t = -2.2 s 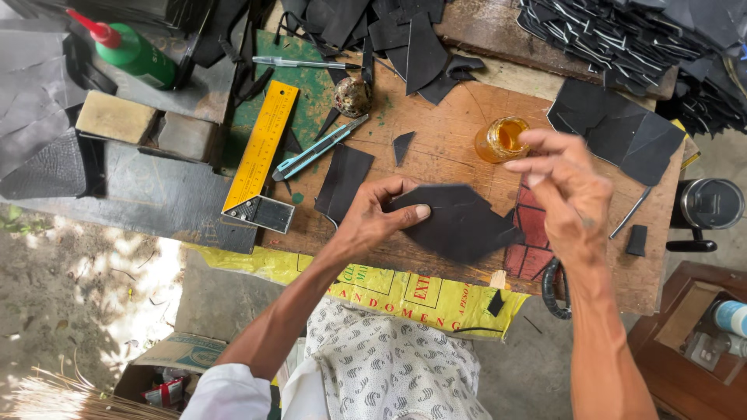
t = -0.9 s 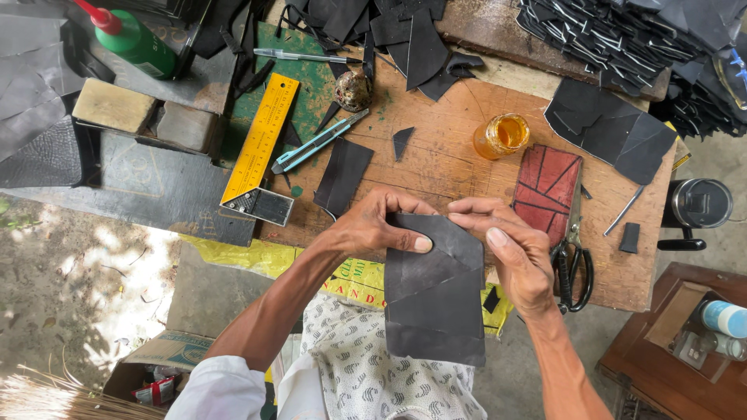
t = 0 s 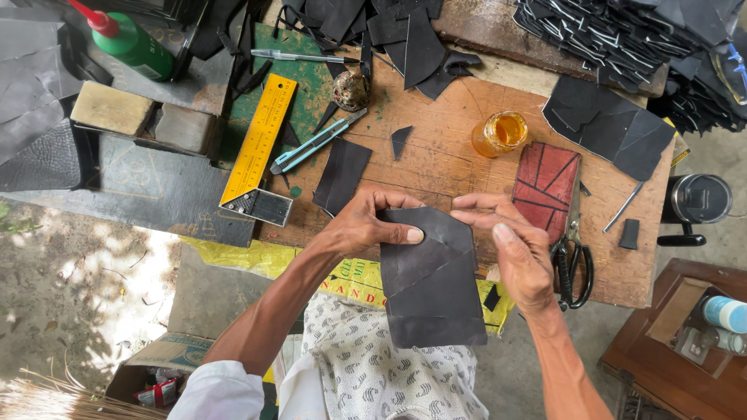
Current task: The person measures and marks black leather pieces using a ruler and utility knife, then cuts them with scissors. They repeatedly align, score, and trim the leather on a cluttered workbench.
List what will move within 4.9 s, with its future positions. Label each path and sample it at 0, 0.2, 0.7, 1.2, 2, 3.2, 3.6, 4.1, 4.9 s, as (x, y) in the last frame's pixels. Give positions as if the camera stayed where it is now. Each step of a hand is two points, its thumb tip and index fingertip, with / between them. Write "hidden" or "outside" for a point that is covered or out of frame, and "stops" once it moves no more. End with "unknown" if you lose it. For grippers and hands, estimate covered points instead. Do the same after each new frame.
black patchwork leather piece: (430, 275) (439, 238) (406, 202) stops
light blue utility knife: (315, 142) (315, 142) (315, 142) (336, 167) (321, 219) (340, 204) (330, 166) (317, 162) (317, 162)
rectangular black leather scrap: (342, 175) (342, 175) (342, 175) (342, 175) (342, 175) (342, 175) (300, 157) (315, 168) (315, 168)
left hand: (418, 239)/(428, 217) (413, 210)/(416, 191) (343, 181)/(335, 156) (328, 181)/(324, 161) (332, 222)/(318, 207) (341, 222)/(335, 205) (325, 187)/(326, 177) (382, 210)/(358, 177) (393, 208)/(391, 195)
right hand: (502, 232)/(459, 217) (559, 211)/(525, 196) (453, 256)/(476, 211) (436, 275)/(477, 212) (438, 303)/(490, 240) (443, 272)/(495, 232) (475, 277)/(501, 254) (454, 252)/(480, 226) (456, 203)/(516, 171)

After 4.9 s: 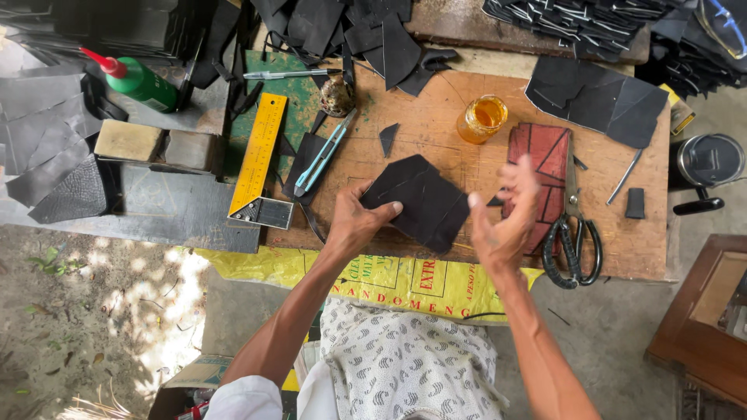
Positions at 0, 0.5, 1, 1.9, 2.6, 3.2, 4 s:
black patchwork leather piece: (416, 201) (418, 204) (418, 204) (418, 204) (418, 204) (419, 203) (440, 206)
light blue utility knife: (322, 156) (346, 137) (290, 139) (289, 146) (293, 141) (299, 159) (299, 159)
glue-crusted conical jar lid: (336, 96) (336, 96) (336, 96) (519, 111) stops
left hand: (402, 203)/(398, 191) (350, 158)/(334, 142) (292, 161)/(278, 147) (287, 164)/(271, 149) (289, 158)/(275, 137) (390, 210)/(374, 183) (401, 225)/(408, 207)
right hand: (467, 191)/(526, 148) (479, 123)/(561, 51) (361, 87)/(352, 17) (515, 113)/(524, 65) (499, 122)/(536, 40) (437, 223)/(463, 173) (461, 199)/(468, 170)

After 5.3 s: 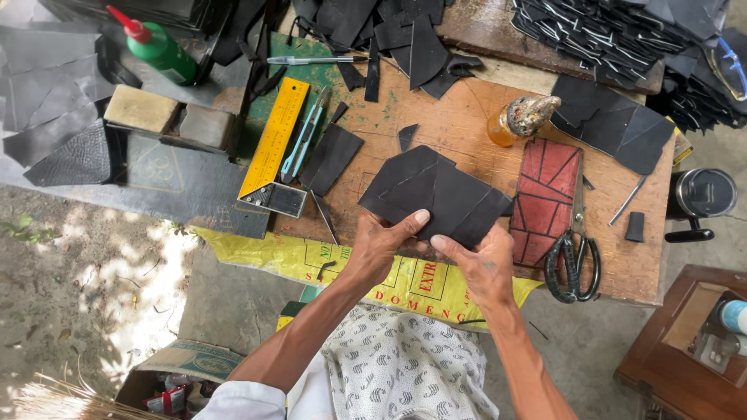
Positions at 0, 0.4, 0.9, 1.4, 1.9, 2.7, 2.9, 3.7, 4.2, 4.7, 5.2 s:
black patchwork leather piece: (432, 195) (427, 208) (365, 236) (372, 211) (382, 222) stops
black tapered leather piece: hidden hidden (498, 232) (456, 225) (456, 225) (454, 229) (452, 230) (437, 241) (454, 241) stops
light blue utility knife: (302, 138) (302, 138) (302, 138) (302, 138) (302, 138) (302, 138) (314, 152) (313, 161) (302, 140) (299, 168) (258, 166)
left hand: (422, 217)/(419, 209) (426, 229)/(423, 219) (374, 264)/(373, 246) (370, 240)/(370, 211) (314, 213)/(286, 192) (308, 195)/(285, 188) (308, 196)/(282, 190) (301, 201)/(290, 186) (287, 203)/(293, 189) (324, 220)/(327, 207) (270, 191)/(246, 182)
right hand: (436, 239)/(447, 214) (438, 240)/(457, 215) (476, 240)/(493, 210) (477, 259)/(519, 215) (443, 269)/(484, 205) (451, 256)/(487, 211) (438, 267)/(480, 210) (427, 279)/(467, 216) (440, 273)/(483, 208) (441, 269)/(485, 209) (438, 262)/(482, 203)

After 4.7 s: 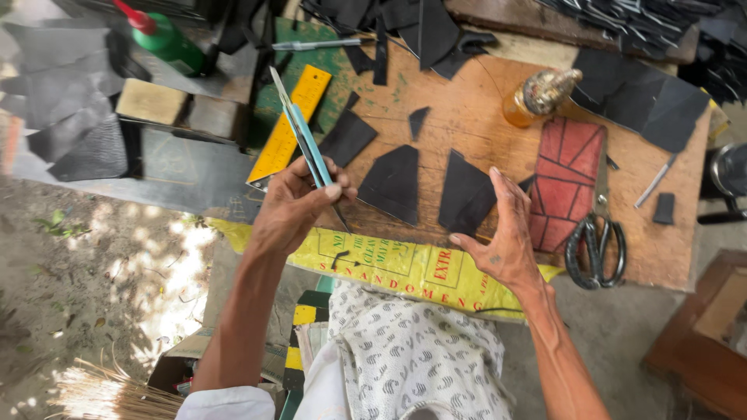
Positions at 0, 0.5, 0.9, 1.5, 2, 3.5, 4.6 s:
light blue utility knife: (306, 138) (262, 141) (250, 152) (404, 246) (399, 249) stops
yellow try square ruler: (284, 131) (284, 118) (285, 141) (449, 221) (446, 219) (442, 212) (441, 210)
left hand: (331, 184)/(334, 171) (278, 160)/(253, 152) (270, 175)/(253, 171) (427, 257)/(428, 256) (425, 256)/(423, 255) (424, 259)/(421, 266) (425, 257)/(422, 266)
right hand: (454, 237)/(499, 172) (450, 231)/(495, 166) (449, 240)/(497, 172) (473, 197)/(490, 159) (452, 204)/(463, 175) (449, 204)/(451, 179) (439, 238)/(452, 179)

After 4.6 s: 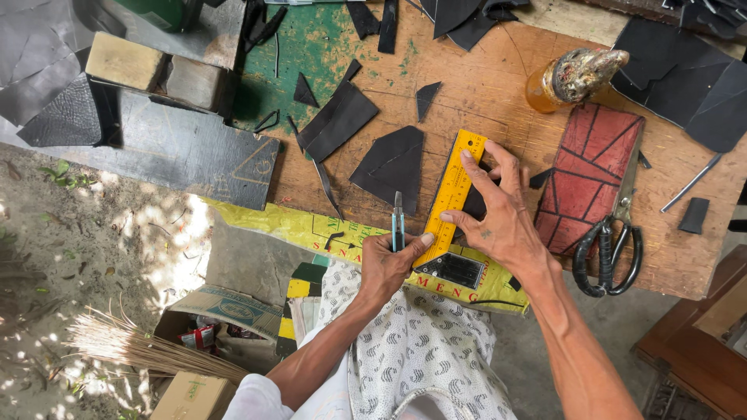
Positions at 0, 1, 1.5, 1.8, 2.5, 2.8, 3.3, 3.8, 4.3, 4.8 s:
light blue utility knife: (398, 226) (372, 220) (436, 162) (445, 156) (447, 156) (448, 156) (448, 160) (421, 239) (443, 173) (448, 161)
left hand: (428, 239)/(425, 247) (378, 231)/(387, 230) (441, 168)/(439, 155) (448, 163)/(450, 159) (448, 162)/(448, 157) (448, 166)/(445, 172) (447, 173)/(441, 180) (419, 254)/(418, 252) (442, 182)/(443, 176) (449, 167)/(446, 173)
right hand: (445, 221)/(465, 158) (445, 216)/(464, 156) (454, 218)/(466, 152) (458, 219)/(465, 152) (457, 220)/(465, 151) (459, 217)/(464, 152) (449, 222)/(462, 152) (446, 218)/(463, 152) (458, 217)/(464, 152) (463, 223)/(466, 156)

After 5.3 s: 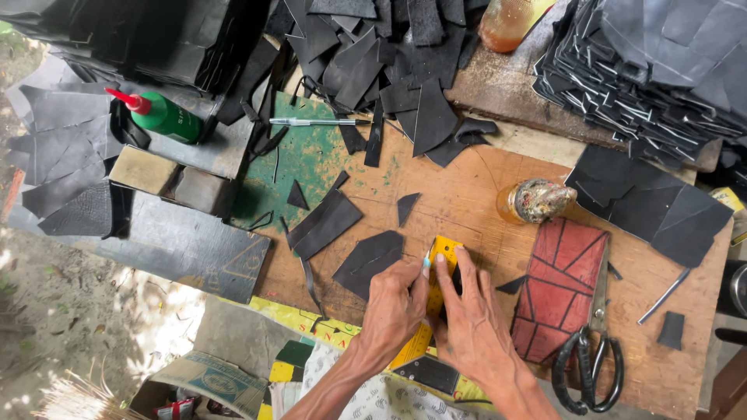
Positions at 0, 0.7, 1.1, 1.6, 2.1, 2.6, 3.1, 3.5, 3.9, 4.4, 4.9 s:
black patchwork leather piece: (368, 260) (368, 260) (368, 260) (368, 260) (368, 260) (368, 260) (412, 258) (491, 257) (427, 259) (392, 269) (391, 264)
light blue utility knife: (426, 262) (426, 265) (414, 296) (397, 341) (393, 333) (268, 320) (270, 353) (310, 305) (238, 292) (314, 365) (336, 343)
yellow try square ruler: (432, 300) (436, 293) (430, 289) (428, 294) (434, 288) (302, 250) (332, 298) (362, 269) (280, 241) (368, 293) (378, 279)
rectangular black leather scrap: (324, 223) (324, 223) (324, 223) (324, 223) (324, 223) (324, 223) (324, 223) (324, 223) (288, 204) stops
left hand: (426, 271)/(423, 278) (424, 280)/(424, 280) (412, 313)/(411, 309) (394, 359)/(396, 347) (414, 339)/(399, 317) (294, 316)/(291, 305) (294, 351)/(294, 338) (323, 311)/(325, 310) (249, 290)/(242, 296) (337, 348)/(340, 347) (354, 330)/(356, 328)
right hand: (441, 322)/(443, 254) (445, 328)/(440, 254) (432, 322)/(439, 256) (427, 315)/(440, 254) (432, 307)/(454, 251) (443, 287)/(448, 262) (431, 256)/(434, 241) (502, 284)/(515, 258) (433, 293)/(447, 259) (396, 296)/(394, 237) (401, 294)/(403, 233)

